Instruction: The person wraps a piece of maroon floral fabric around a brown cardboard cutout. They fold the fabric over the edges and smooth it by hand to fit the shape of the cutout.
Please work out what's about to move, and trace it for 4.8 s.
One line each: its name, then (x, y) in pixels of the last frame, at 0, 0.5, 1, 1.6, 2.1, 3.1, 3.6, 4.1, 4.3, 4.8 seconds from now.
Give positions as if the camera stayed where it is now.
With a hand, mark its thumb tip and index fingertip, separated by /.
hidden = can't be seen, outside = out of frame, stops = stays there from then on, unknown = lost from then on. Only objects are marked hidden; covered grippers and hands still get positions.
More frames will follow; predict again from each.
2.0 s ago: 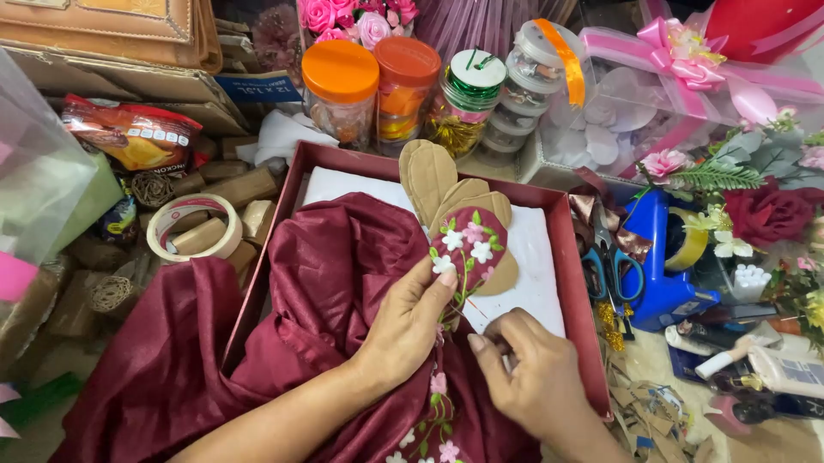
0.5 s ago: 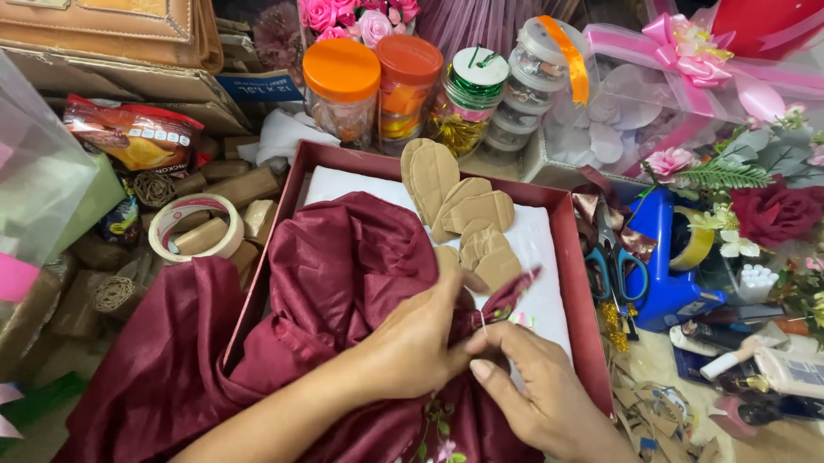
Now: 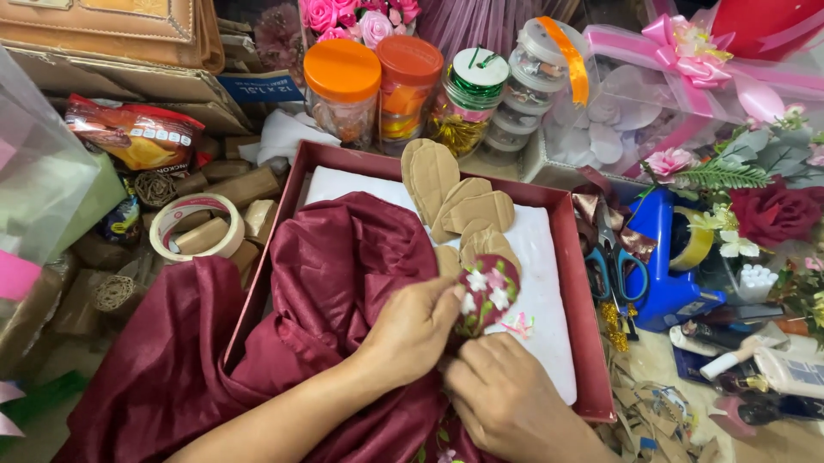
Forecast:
thin rubber band: (478, 323) (473, 325) (510, 317) (561, 305) (490, 307) (499, 330) hidden hidden hidden hidden
left hand: (459, 287)/(449, 317) (438, 270)/(429, 303) (465, 305)/(450, 323) (499, 335)/(488, 326) (493, 320)/(487, 287) (466, 301)/(481, 296) (498, 356)/(468, 352) (490, 340)/(467, 346) (498, 323)/(474, 329) (501, 335)/(467, 342)
right hand: (447, 381)/(460, 383) (493, 341)/(504, 350) (531, 303)/(514, 273) (634, 304)/(582, 227) (504, 413)/(505, 313) (567, 295)/(558, 293) (522, 294)/(512, 285) (514, 279)/(505, 270) (545, 257)/(520, 253) (551, 254)/(526, 266)

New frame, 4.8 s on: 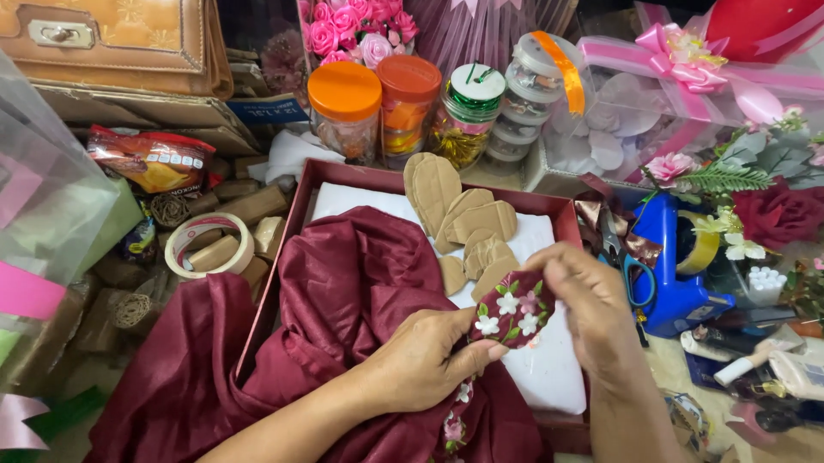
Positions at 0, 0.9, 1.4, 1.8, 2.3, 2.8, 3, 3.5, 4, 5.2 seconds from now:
maroon floral embroidered fabric: (337, 341) (356, 364) (328, 377) (348, 372) (341, 377) (329, 379) (329, 371) (329, 365) (334, 360) (355, 359)
left hand: (501, 345)/(468, 353) (391, 257)/(418, 258) (335, 224)/(361, 202) (380, 249)/(400, 238) (327, 309)/(368, 319) (364, 380)/(343, 404) (368, 380)/(381, 336) (462, 394)/(439, 421) (453, 356)/(418, 408) outside/(384, 457)
right hand: (547, 264)/(524, 276) (492, 304)/(482, 313) (461, 349)/(444, 313) (534, 281)/(476, 295) (526, 308)/(518, 291) (488, 313)/(481, 299) (476, 329)/(457, 300) (462, 356)/(460, 325) (463, 358)/(443, 315) (539, 292)/(522, 274)

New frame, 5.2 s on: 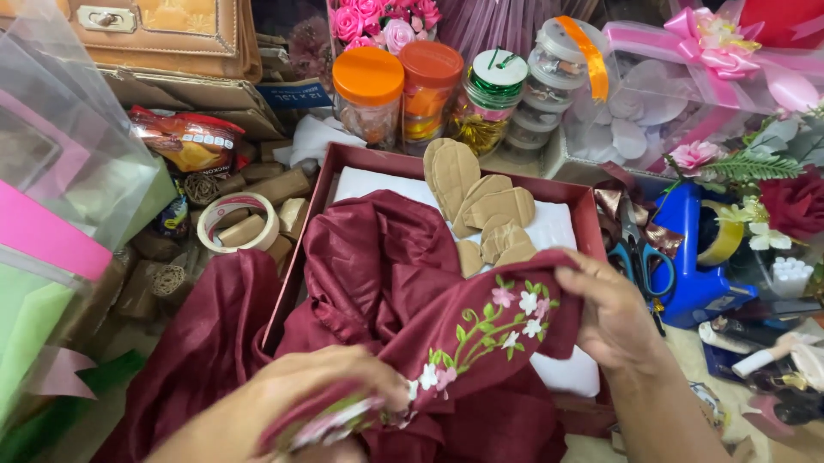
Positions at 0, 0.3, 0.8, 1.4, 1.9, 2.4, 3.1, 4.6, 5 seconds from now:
maroon floral embroidered fabric: (373, 328) (388, 347) (396, 337) (400, 352) (415, 359) (411, 373) (397, 396) (396, 346) (390, 345)
brown cardboard petal cutout: (501, 239) (501, 239) (509, 246) (517, 252) (519, 255) (512, 234) hidden hidden hidden
left hand: (365, 456)/(400, 412) (251, 296)/(378, 277) (427, 304)/(442, 307) (460, 325)/(469, 316) (450, 341)/(451, 331) (465, 347)/(482, 329) (482, 337)/(470, 304) (438, 264)/(445, 269) (435, 281)/(442, 270)
right hand: (554, 275)/(537, 257) (502, 263)/(481, 252) (459, 229)/(447, 216) (510, 269)/(544, 250) (518, 253)/(546, 262) (522, 253)/(526, 247) (465, 284)/(473, 286) (478, 234)/(452, 229) (466, 234)/(441, 244)

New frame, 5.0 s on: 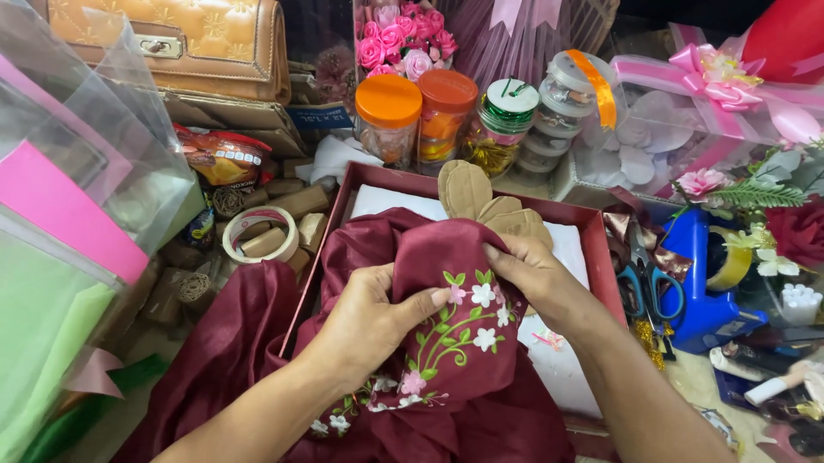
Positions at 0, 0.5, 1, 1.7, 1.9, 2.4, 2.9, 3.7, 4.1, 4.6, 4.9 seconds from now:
maroon floral embroidered fabric: (409, 354) (414, 352) (412, 360) (393, 357) (392, 357) (400, 358) (414, 341) (394, 326) stops
left hand: (454, 293)/(460, 283) (440, 275)/(461, 259) (461, 317)/(459, 272) (425, 282)/(424, 264) (417, 277)/(419, 270) (398, 266)/(404, 242) (413, 265)/(421, 216) (398, 231)/(405, 220) (410, 231)/(395, 201) (433, 261)/(435, 227) (428, 255)/(430, 227)
right hand: (483, 249)/(458, 259) (473, 247)/(463, 270) (478, 247)/(455, 257) (449, 293)/(448, 255) (445, 301)/(452, 251) (448, 292)/(473, 232) (511, 236)/(447, 257) (456, 260)/(449, 250) (467, 260)/(473, 267) (490, 236)/(479, 246) (521, 207)/(502, 203)

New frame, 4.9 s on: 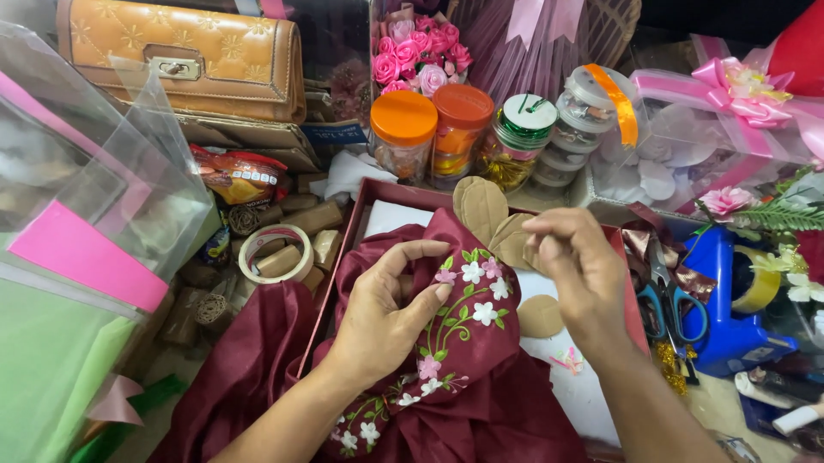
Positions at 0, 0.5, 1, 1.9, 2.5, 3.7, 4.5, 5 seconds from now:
maroon floral embroidered fabric: (418, 360) (422, 369) (408, 365) (415, 384) (413, 372) (404, 361) stops
left hand: (449, 285)/(451, 255) (457, 296)/(459, 259) (437, 314)/(455, 302) (468, 335)/(427, 342) (454, 303)/(439, 315) (442, 274)/(435, 276) (433, 279)/(439, 320) (434, 298)/(422, 293)
right hand: (546, 238)/(525, 231) (496, 278)/(474, 258) (519, 278)/(512, 287) (517, 291)/(498, 284) (535, 265)/(493, 287) (491, 279)/(471, 278) (510, 269)/(496, 275) (501, 295)/(476, 300)

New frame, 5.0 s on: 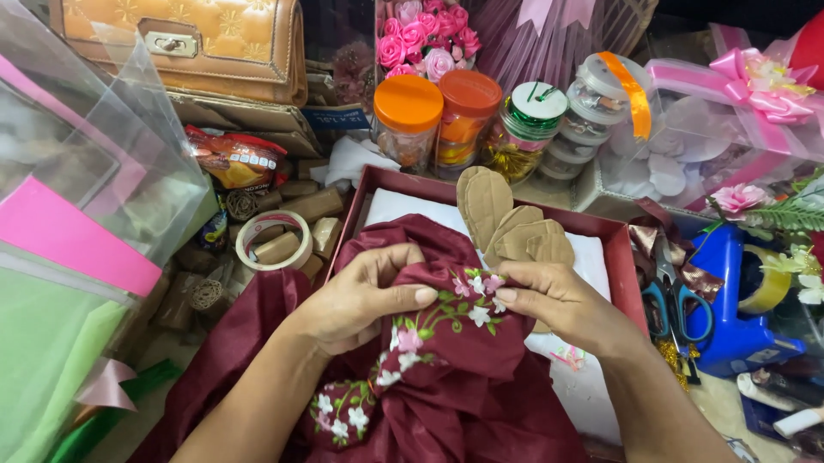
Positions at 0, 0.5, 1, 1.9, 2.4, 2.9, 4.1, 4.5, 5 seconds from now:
maroon floral embroidered fabric: (399, 354) (397, 353) (398, 347) (400, 353) (408, 357) (406, 359) (414, 386) stops
left hand: (437, 292)/(425, 287) (426, 269)/(433, 274) (401, 249)/(422, 233) (442, 289)/(450, 282) (449, 301)/(461, 297) (449, 294)/(442, 315) (466, 288)/(433, 257) (474, 306)/(463, 283) (467, 295)/(464, 310)
right hand: (505, 290)/(479, 294) (525, 256)/(509, 257) (511, 265)/(497, 271) (526, 257)/(496, 261) (513, 266)/(496, 247) (510, 267)/(492, 247) (513, 285)/(504, 272) (509, 287)/(497, 276) (507, 302)/(475, 282)

